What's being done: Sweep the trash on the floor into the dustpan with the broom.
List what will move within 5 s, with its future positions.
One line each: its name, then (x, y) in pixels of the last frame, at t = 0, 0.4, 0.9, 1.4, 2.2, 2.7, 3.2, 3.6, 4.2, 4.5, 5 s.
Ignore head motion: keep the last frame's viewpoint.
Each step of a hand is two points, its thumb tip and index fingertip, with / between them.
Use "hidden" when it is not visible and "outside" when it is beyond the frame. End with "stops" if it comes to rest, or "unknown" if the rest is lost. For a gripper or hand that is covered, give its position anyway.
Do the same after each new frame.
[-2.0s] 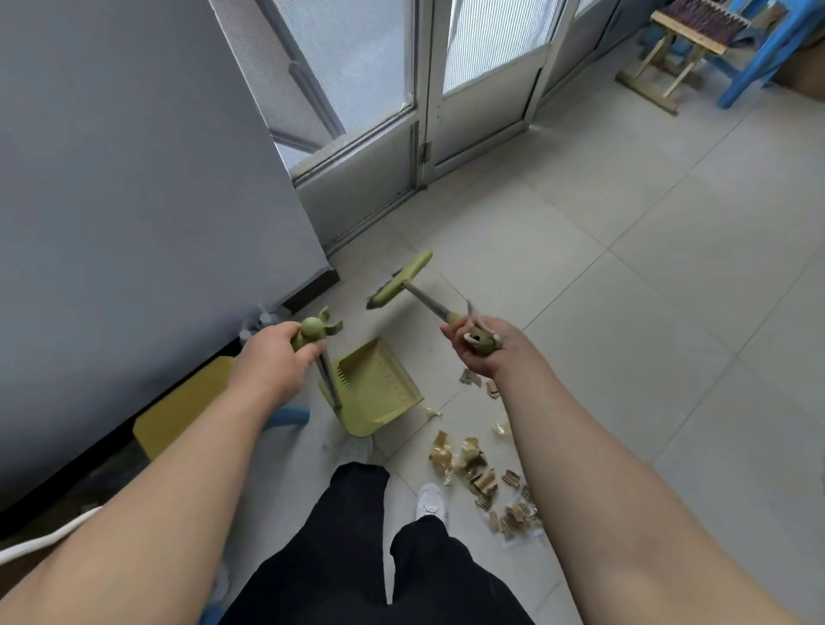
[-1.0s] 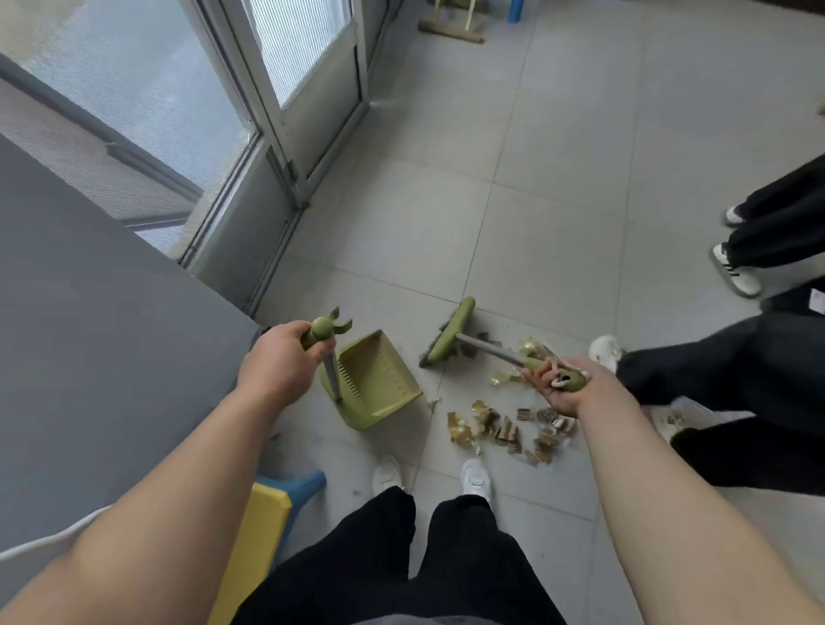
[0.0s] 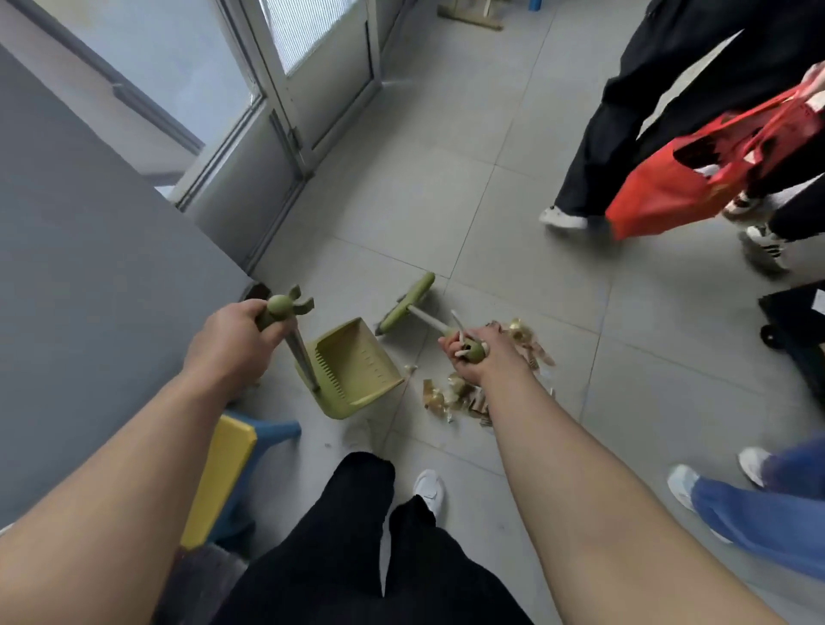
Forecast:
green broom: (418, 312) (458, 371) (425, 413) (424, 480) (581, 477) (597, 426) (531, 345) (547, 325) (601, 377) (636, 355) (687, 427)
green long-handled dustpan: (343, 367) (329, 441) (301, 519) (300, 564) (480, 576) (530, 558) (486, 447) (478, 394) (490, 419) (491, 427) (507, 460)
pile of trash scraps and wrappers: (467, 389) (483, 396) (479, 403) (508, 392) (545, 394) (536, 401) (536, 401) (536, 401) (558, 412) (574, 425) (574, 425)
left hand: (297, 315)/(282, 328) (285, 372)/(272, 381) (253, 447)/(245, 447) (265, 486)/(252, 480) (438, 501)/(420, 507) (488, 478)/(469, 480) (448, 383)/(429, 400) (447, 335)/(426, 349) (480, 346)/(459, 351) (489, 357)/(469, 364) (502, 389)/(480, 397)
right hand: (460, 338)/(447, 339) (523, 396)/(511, 403) (483, 457)/(465, 462) (486, 505)/(476, 518) (647, 504)/(640, 516) (677, 471)/(664, 487) (563, 370)/(552, 376) (594, 360)/(583, 356) (654, 443)/(634, 423) (706, 449)/(691, 438) (733, 520)/(731, 525)

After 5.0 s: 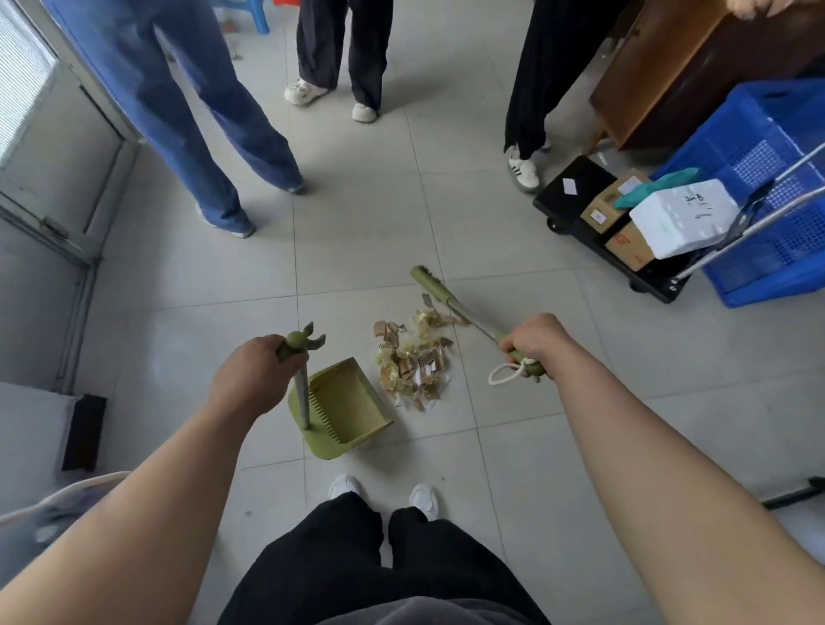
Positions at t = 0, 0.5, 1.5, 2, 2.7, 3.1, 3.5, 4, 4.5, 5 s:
green broom: (456, 307) (489, 366) (386, 434) (421, 390) (412, 401) (416, 395) (379, 417) (415, 420) (371, 438) (417, 412)
green long-handled dustpan: (335, 406) (367, 416) (333, 426) (330, 423) (335, 426) (324, 428) (323, 427) (320, 432) (322, 438) (325, 437)
pile of trash scraps and wrappers: (415, 356) (419, 360) (383, 360) stops
left hand: (302, 351)/(286, 367) (341, 370)/(329, 381) (313, 387)/(308, 391) (297, 395)/(292, 400) (302, 393)/(298, 398) (287, 402)/(281, 410) (283, 406)/(277, 413) (275, 416)/(269, 420) (282, 420)/(279, 424) (276, 418)/(269, 427)
right hand: (509, 353)/(510, 358) (535, 402)/(537, 405) (454, 470)/(464, 466) (472, 437)/(478, 432) (494, 444)/(494, 432) (481, 443)/(486, 444) (447, 466)/(453, 463) (491, 466)/(495, 458) (450, 475)/(453, 481) (485, 452)/(491, 467)

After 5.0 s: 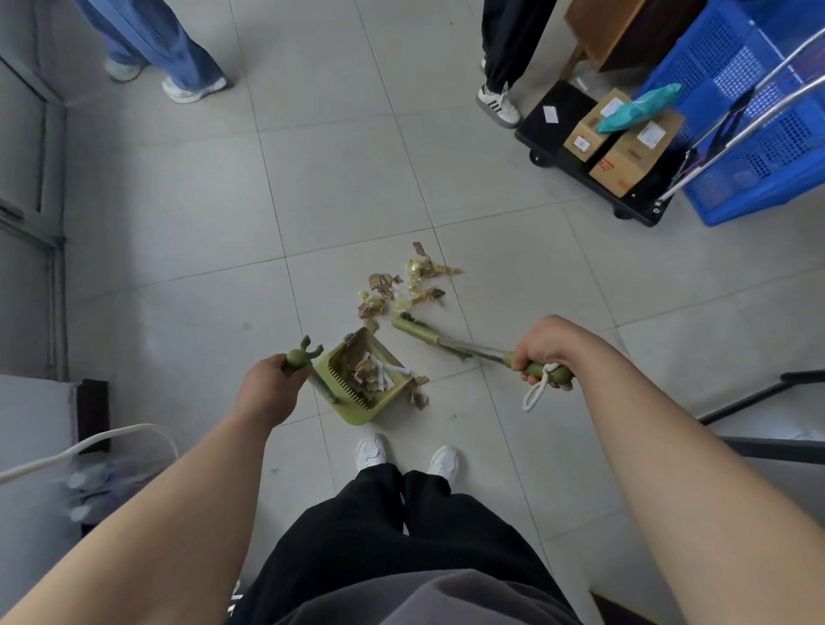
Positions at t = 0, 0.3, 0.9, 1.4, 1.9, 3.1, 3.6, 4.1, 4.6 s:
green broom: (445, 341) (451, 371) (453, 429) (373, 459) (382, 452) (324, 458) (360, 360) (434, 255) (430, 270)
green long-handled dustpan: (356, 378) (349, 390) (343, 446) (323, 463) (307, 462) (282, 459) (271, 416) (321, 351) (358, 309)
pile of trash scraps and wrappers: (389, 307) (389, 307) (389, 307) (349, 432) (316, 460) (291, 457) (282, 415) (367, 302) (377, 293)
left hand: (306, 364)/(299, 374) (291, 368)/(284, 378) (303, 416)/(291, 435) (276, 435)/(267, 444) (258, 444)/(255, 447) (225, 438)/(223, 442) (224, 391)/(221, 401) (275, 328)/(271, 339) (316, 289)/(313, 299)
right hand: (516, 369)/(524, 381) (505, 393)/(512, 398) (499, 467)/(502, 477) (440, 488)/(442, 500) (428, 496)/(429, 504) (410, 477)/(415, 480) (422, 395)/(424, 397) (476, 296)/(480, 295) (475, 312)/(484, 315)

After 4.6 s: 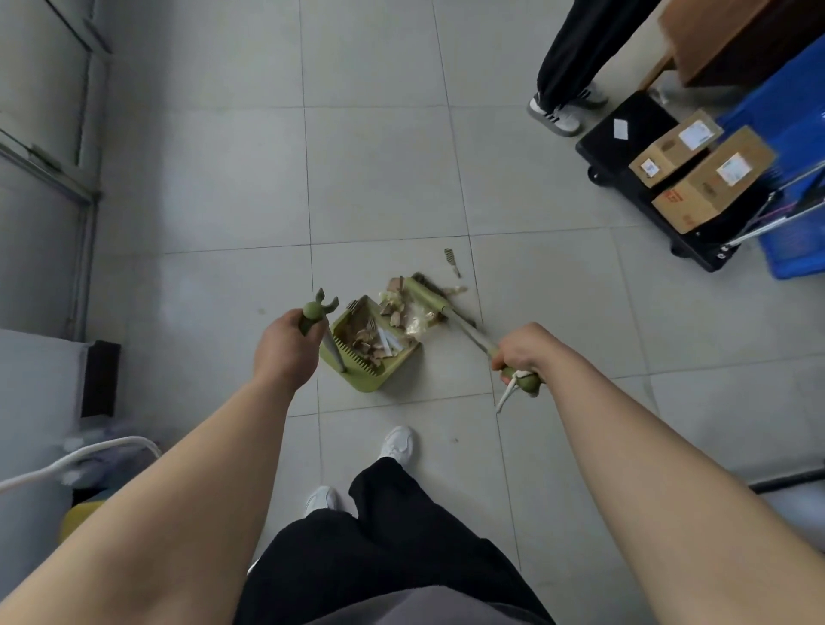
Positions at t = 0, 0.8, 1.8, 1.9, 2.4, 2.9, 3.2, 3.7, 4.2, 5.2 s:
green broom: (451, 313) (411, 302) (363, 294) (373, 287) (416, 320) (378, 317) (382, 284) (331, 310) (372, 289) (431, 281)
green long-handled dustpan: (363, 345) (339, 340) (300, 322) (301, 321) (320, 321) (319, 324) (297, 333) (280, 327) (286, 330) (329, 305)
pile of trash scraps and wrappers: (389, 325) (354, 330) (311, 321) (312, 315) (345, 323) (329, 321) (326, 330) (300, 325) (316, 328) (349, 309)
left hand: (321, 319)/(316, 327) (285, 307)/(281, 318) (257, 293)/(252, 306) (258, 292)/(252, 303) (276, 301)/(272, 307) (269, 295)/(262, 305) (238, 300)/(234, 313) (229, 308)/(227, 318) (231, 314)/(227, 323) (287, 274)/(284, 286)
right hand: (494, 372)/(504, 376) (485, 348)/(490, 341) (450, 342)/(450, 333) (459, 339)/(457, 328) (443, 374)/(447, 384) (448, 352)/(454, 358) (436, 319)/(444, 324) (382, 347)/(393, 348) (427, 327)/(437, 328) (493, 312)/(498, 320)

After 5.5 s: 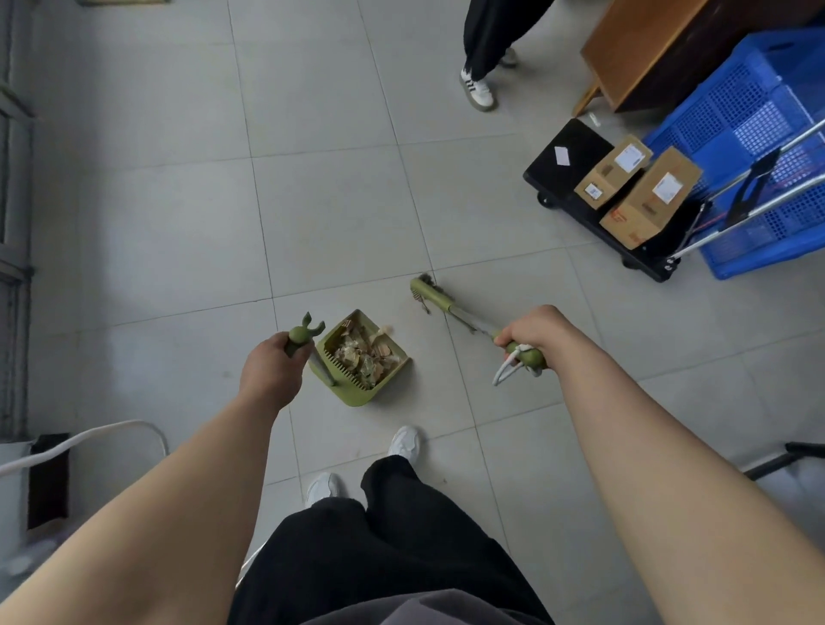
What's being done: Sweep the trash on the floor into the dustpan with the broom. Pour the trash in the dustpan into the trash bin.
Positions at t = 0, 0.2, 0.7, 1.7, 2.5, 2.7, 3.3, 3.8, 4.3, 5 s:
green broom: (458, 312) (474, 290) (441, 307) (402, 336) (278, 405) (255, 429) (239, 354) (261, 153) outside outside
green long-handled dustpan: (356, 358) (378, 340) (396, 323) (323, 381) (232, 432) (222, 438) (211, 371) (228, 207) (268, 37) outside
pile of trash scraps and wrappers: (365, 353) (385, 335) (409, 317) (334, 375) (244, 426) (231, 438) (223, 365) (241, 199) (278, 29) outside
left hand: (308, 340)/(304, 347) (329, 324)/(323, 332) (351, 305)/(345, 314) (247, 368)/(242, 379) (155, 432)/(155, 434) (153, 430)/(152, 436) (115, 349)/(120, 365) (126, 172)/(129, 196) outside/(161, 13) outside
right hand: (500, 347)/(509, 346) (503, 324)/(511, 322) (500, 334)/(501, 337) (473, 341)/(483, 350) (339, 445)/(341, 441) (331, 442)/(336, 439) (351, 336)/(339, 350) (384, 147)/(374, 153) outside outside

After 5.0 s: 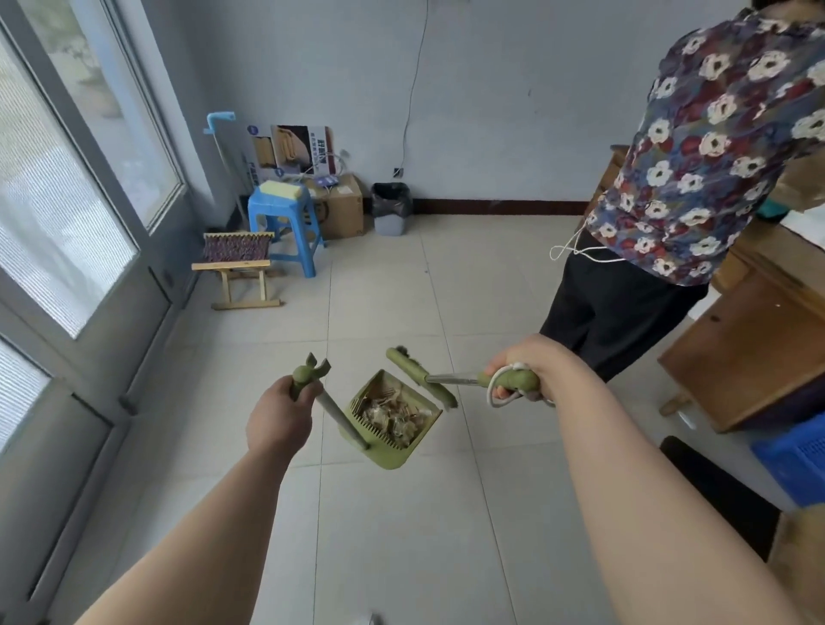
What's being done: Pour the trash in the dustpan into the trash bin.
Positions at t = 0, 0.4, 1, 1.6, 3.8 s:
green broom: (433, 379) (433, 288) (449, 180) (440, 117) (417, 79)
green long-handled dustpan: (383, 420) (390, 324) (416, 224) (414, 145) (401, 123)
pile of trash scraps and wrappers: (393, 416) (397, 324) (421, 224) (418, 148) (392, 120)
left hand: (314, 381)/(308, 401) (340, 290)/(335, 306) (378, 198)/(375, 208) (383, 120)/(381, 130) (362, 141)/(366, 143)
right hand: (494, 388)/(487, 379) (470, 290)/(468, 290) (476, 186)/(477, 176) (458, 125)/(458, 116) (431, 80)/(430, 75)

